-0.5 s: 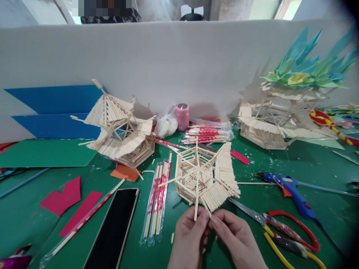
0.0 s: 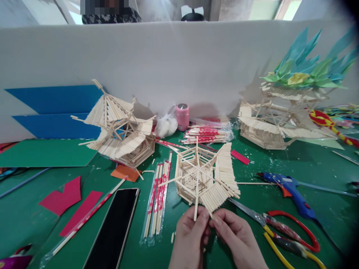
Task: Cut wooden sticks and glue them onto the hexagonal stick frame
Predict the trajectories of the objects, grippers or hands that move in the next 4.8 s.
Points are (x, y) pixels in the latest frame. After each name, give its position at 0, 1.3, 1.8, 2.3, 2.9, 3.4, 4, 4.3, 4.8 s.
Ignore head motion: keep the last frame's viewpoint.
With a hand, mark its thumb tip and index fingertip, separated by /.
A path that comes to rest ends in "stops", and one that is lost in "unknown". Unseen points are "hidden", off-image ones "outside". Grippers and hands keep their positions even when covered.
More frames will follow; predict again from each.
short wooden stick: (209, 210) (211, 216) (215, 220) (226, 229) (230, 238) (229, 244) (229, 247) stops
scissors with red and yellow handles: (274, 227) (274, 227) (274, 227) (286, 234) (298, 241) (277, 257) (276, 251) stops
left hand: (208, 210)/(207, 223) (215, 225)/(213, 223) (221, 229)/(220, 228) (231, 238)/(229, 245) (229, 244)/(236, 253) (227, 250)/(236, 252) (230, 252)/(238, 256) (230, 252)/(235, 252) (228, 252)/(237, 260)
right hand: (213, 218)/(210, 228) (215, 230)/(213, 242) (219, 233)/(219, 246) unknown

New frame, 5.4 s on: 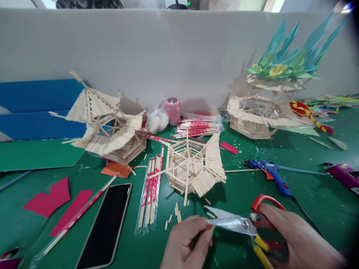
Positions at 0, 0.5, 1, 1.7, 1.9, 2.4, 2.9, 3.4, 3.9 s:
short wooden stick: (212, 227) (214, 219) (227, 223) (214, 212) (215, 212) (214, 208) (217, 211) (219, 220) (205, 216)
scissors with red and yellow handles: (256, 229) (271, 213) (253, 211) (253, 220) (251, 220) (243, 222) (256, 214) (264, 209) hidden
left hand: (212, 230)/(218, 243) (212, 228)/(217, 232) (230, 236)/(233, 242) (220, 220)/(228, 233) (220, 218)/(230, 234) (225, 226)/(225, 216) (230, 242)/(230, 258) (220, 230)/(226, 223) (206, 219)/(215, 220)
right hand: (260, 241)/(258, 230) (259, 232)/(256, 205) (229, 222)/(228, 209) (223, 225)/(228, 211) (225, 224)/(228, 208) (222, 222)/(227, 201) (228, 216)/(232, 198) (237, 226)/(239, 203) unknown

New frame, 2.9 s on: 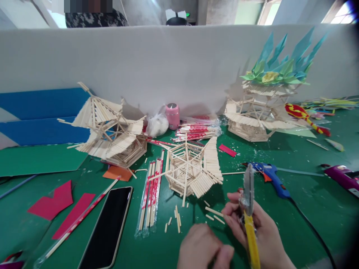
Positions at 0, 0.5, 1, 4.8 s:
short wooden stick: (214, 211) (216, 220) (202, 215) hidden
scissors with red and yellow handles: (248, 211) (255, 207) hidden (228, 245)
left hand: (225, 241)/(227, 257) (216, 229)/(222, 222) (203, 218)/(211, 219) (203, 225)/(209, 221)
right hand: (225, 216)/(229, 198) (233, 225)/(234, 203) unknown

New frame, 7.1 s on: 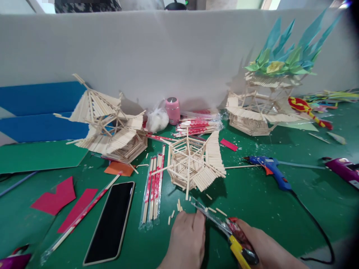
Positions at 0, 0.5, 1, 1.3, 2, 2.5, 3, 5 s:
short wooden stick: hidden hidden (204, 212) (218, 217) (221, 201) (217, 202) (218, 206) hidden
scissors with red and yellow handles: (231, 232) (229, 219) (255, 200) stops
left hand: (199, 225)/(207, 216) (201, 219)/(208, 218) (207, 212)/(213, 217) (216, 217)/(216, 224) (220, 205)/(222, 203) (215, 197)/(217, 213) (217, 199)/(217, 211) unknown
right hand: (237, 253)/(225, 230) (237, 230)/(233, 226) (258, 208)/(257, 195) (246, 209)/(240, 197) (231, 204)/(230, 204) (233, 203)/(230, 209) (226, 216)/(227, 223) (260, 182)/(260, 180)

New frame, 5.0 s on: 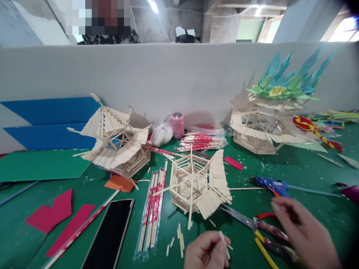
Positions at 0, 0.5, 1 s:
blue hot glue gun: (279, 190) (282, 188) (284, 195)
right hand: (271, 211)/(270, 207) (284, 194)/(287, 197) (284, 214)/(274, 202)

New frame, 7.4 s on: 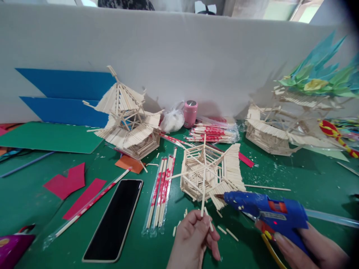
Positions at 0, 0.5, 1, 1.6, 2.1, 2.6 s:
short wooden stick: (209, 219) (210, 221) (214, 222) (215, 214) (213, 208) (213, 203)
left hand: (210, 215)/(208, 223) (211, 214)/(211, 224) (215, 216)/(215, 226) (219, 210)/(216, 217) (214, 203)/(213, 212) (215, 199)/(211, 209)

